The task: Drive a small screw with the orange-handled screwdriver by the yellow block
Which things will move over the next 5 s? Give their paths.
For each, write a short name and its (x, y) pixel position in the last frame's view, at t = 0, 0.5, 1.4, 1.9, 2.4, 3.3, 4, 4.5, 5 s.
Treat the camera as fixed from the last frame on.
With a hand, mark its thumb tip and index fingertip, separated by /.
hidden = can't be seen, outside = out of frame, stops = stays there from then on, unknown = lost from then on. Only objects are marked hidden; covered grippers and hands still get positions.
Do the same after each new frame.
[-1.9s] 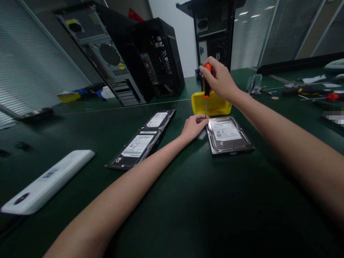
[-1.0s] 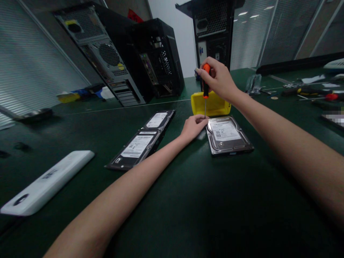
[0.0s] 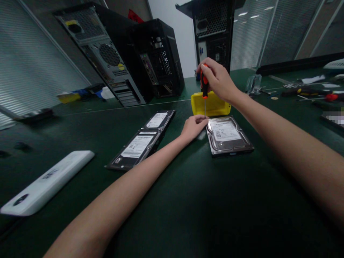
right hand: (203, 65)/(198, 75) (199, 70)/(200, 76) (197, 75)/(196, 72) (196, 76)/(198, 73) (197, 75)/(199, 73) (199, 75)/(202, 73) stops

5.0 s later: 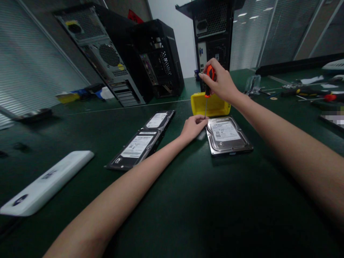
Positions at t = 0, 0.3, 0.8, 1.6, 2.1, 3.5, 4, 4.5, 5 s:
right hand: (200, 75)/(204, 74) (206, 67)/(201, 72) (203, 69)/(201, 72) (201, 71)/(201, 72) (202, 71)/(202, 72) (205, 69)/(205, 72) (205, 69)/(206, 73) (200, 73)/(201, 73) (199, 72)/(193, 66)

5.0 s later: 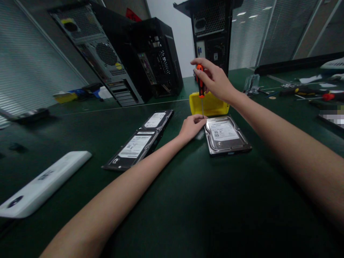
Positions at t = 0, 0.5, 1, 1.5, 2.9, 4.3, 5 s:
right hand: (197, 71)/(191, 65) (193, 78)/(189, 65) (191, 76)/(193, 73) (196, 70)/(193, 72) (193, 76)/(193, 63) (197, 71)/(194, 68) (196, 72)/(197, 71)

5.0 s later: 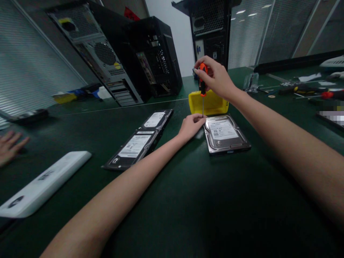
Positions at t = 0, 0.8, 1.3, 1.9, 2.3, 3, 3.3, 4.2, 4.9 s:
right hand: (195, 71)/(195, 70) (194, 74)/(198, 73) (198, 68)/(194, 70) (193, 75)/(192, 64) (194, 75)/(197, 72) (196, 72)/(200, 71) (195, 74)/(199, 69) (197, 74)/(202, 72) (200, 70)/(201, 72)

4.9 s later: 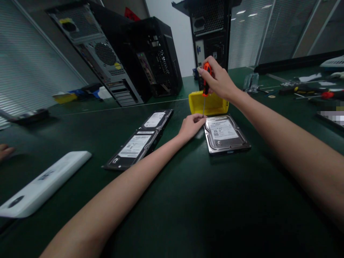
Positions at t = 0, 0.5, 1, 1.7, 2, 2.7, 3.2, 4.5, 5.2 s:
right hand: (200, 70)/(201, 72) (195, 70)/(196, 74) (193, 71)/(194, 74) (193, 74)/(192, 72) (194, 72)/(196, 73) (194, 72)/(198, 72) (193, 72)/(196, 73) (193, 71)/(201, 73) (192, 73)/(195, 71)

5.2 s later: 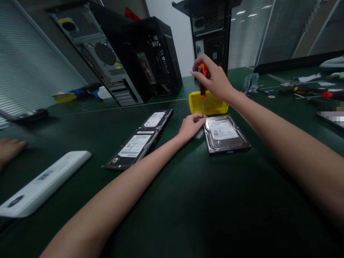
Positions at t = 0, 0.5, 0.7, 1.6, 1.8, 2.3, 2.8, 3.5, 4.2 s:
right hand: (192, 73)/(195, 71) (197, 67)/(195, 74) (194, 70)/(195, 73) (194, 71)/(199, 73) (194, 71)/(198, 73) (195, 71)/(200, 72) stops

